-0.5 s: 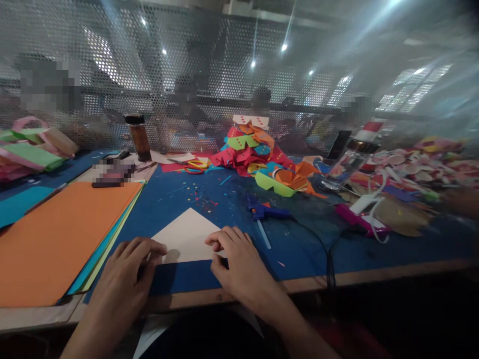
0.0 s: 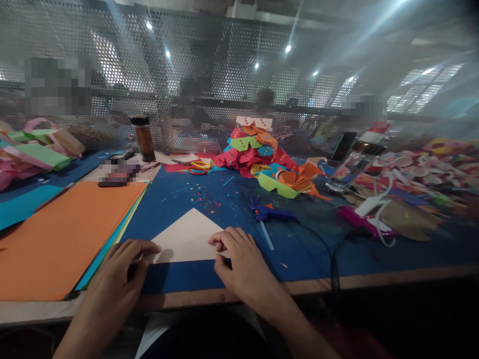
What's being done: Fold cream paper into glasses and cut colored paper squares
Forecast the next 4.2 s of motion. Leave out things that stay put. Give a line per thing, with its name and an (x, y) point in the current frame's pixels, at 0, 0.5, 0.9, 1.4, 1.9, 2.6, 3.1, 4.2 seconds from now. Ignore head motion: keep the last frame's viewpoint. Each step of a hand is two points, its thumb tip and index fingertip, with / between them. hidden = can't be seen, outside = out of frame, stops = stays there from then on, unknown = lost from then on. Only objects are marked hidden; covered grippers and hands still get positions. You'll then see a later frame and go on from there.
left hand: (150, 254)/(156, 250) (141, 256)/(151, 245) (135, 256)/(148, 242) (121, 264)/(143, 244) (125, 261)/(145, 246) (172, 260)/(178, 256) (169, 255)/(173, 258) (175, 255)/(171, 263)
right hand: (225, 255)/(211, 246) (225, 256)/(211, 246) (225, 256)/(211, 246) (227, 256)/(212, 246) (249, 254)/(225, 242) (221, 256)/(220, 255) (218, 257)/(218, 258) (216, 253)/(221, 257)

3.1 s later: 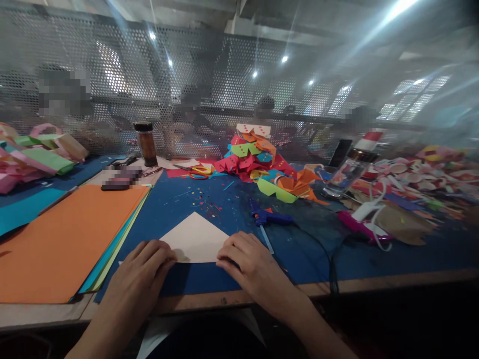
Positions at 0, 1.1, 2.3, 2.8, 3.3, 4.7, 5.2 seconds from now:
left hand: (171, 258)/(174, 262) (178, 258)/(173, 267) (161, 254)/(156, 255) (153, 254)/(152, 254) (142, 255)/(144, 251) (128, 258)/(138, 246) (171, 262)/(173, 261)

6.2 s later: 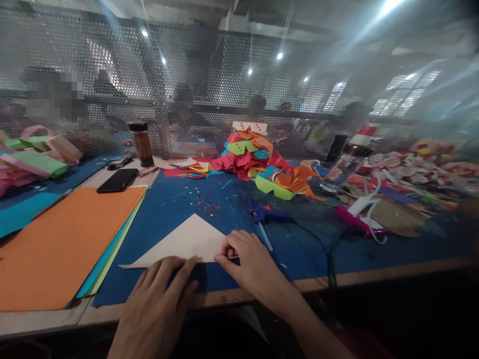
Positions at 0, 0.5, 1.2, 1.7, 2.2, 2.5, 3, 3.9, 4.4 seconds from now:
left hand: (187, 279)/(198, 256) (206, 299)/(203, 260) (202, 294)/(209, 259) stops
right hand: (218, 255)/(224, 256) (222, 254)/(226, 256) (234, 253)/(235, 250) (241, 250)/(236, 250) (244, 249)/(236, 248) (246, 250)/(237, 249) (246, 252)/(237, 252) (248, 253)/(240, 253) (255, 252)/(244, 250)

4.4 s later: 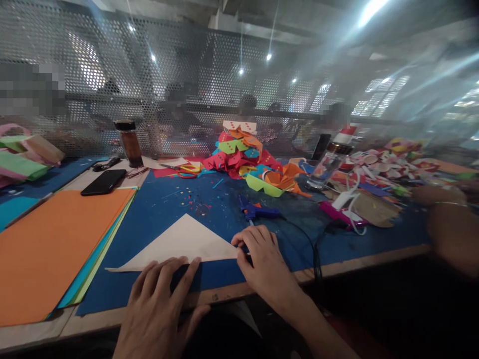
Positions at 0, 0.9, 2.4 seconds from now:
left hand: (195, 294)/(199, 259) (193, 292)/(199, 258) (166, 306)/(170, 265)
right hand: (246, 249)/(236, 247) (217, 269)/(202, 265) (241, 265)/(226, 262)

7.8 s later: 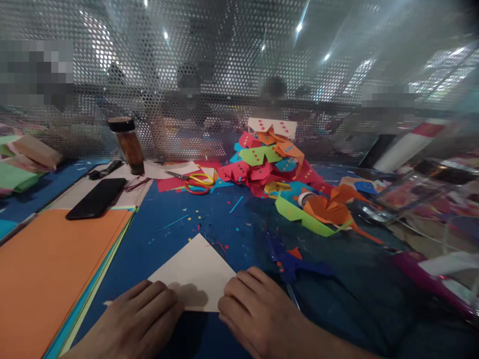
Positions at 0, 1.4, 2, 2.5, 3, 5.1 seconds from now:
left hand: (172, 319)/(187, 314) (168, 312)/(167, 318) (167, 301)/(156, 309) (161, 300)/(152, 305) (148, 298)/(142, 305) outside/(162, 315)
right hand: (225, 308)/(226, 312) (224, 310)/(228, 307) (225, 304)/(230, 307) (227, 299)/(233, 306) (225, 300)/(236, 300) (225, 300)/(236, 300)

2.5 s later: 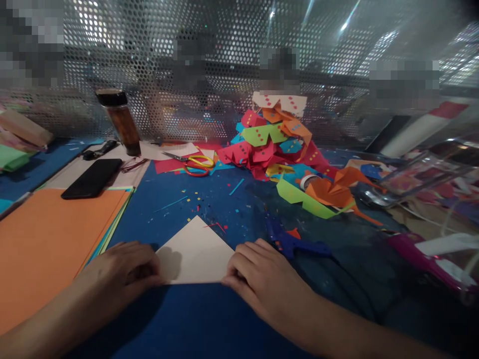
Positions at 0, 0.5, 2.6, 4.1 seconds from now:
cream paper triangle: (195, 254) (195, 254) (194, 260) (196, 264)
left hand: (162, 274)/(154, 278) (150, 272)/(144, 278) (150, 328)/(164, 287) (198, 331)/(192, 289)
right hand: (227, 274)/(232, 280) (224, 275)/(235, 275) (224, 274)/(235, 274) (232, 276)/(244, 279)

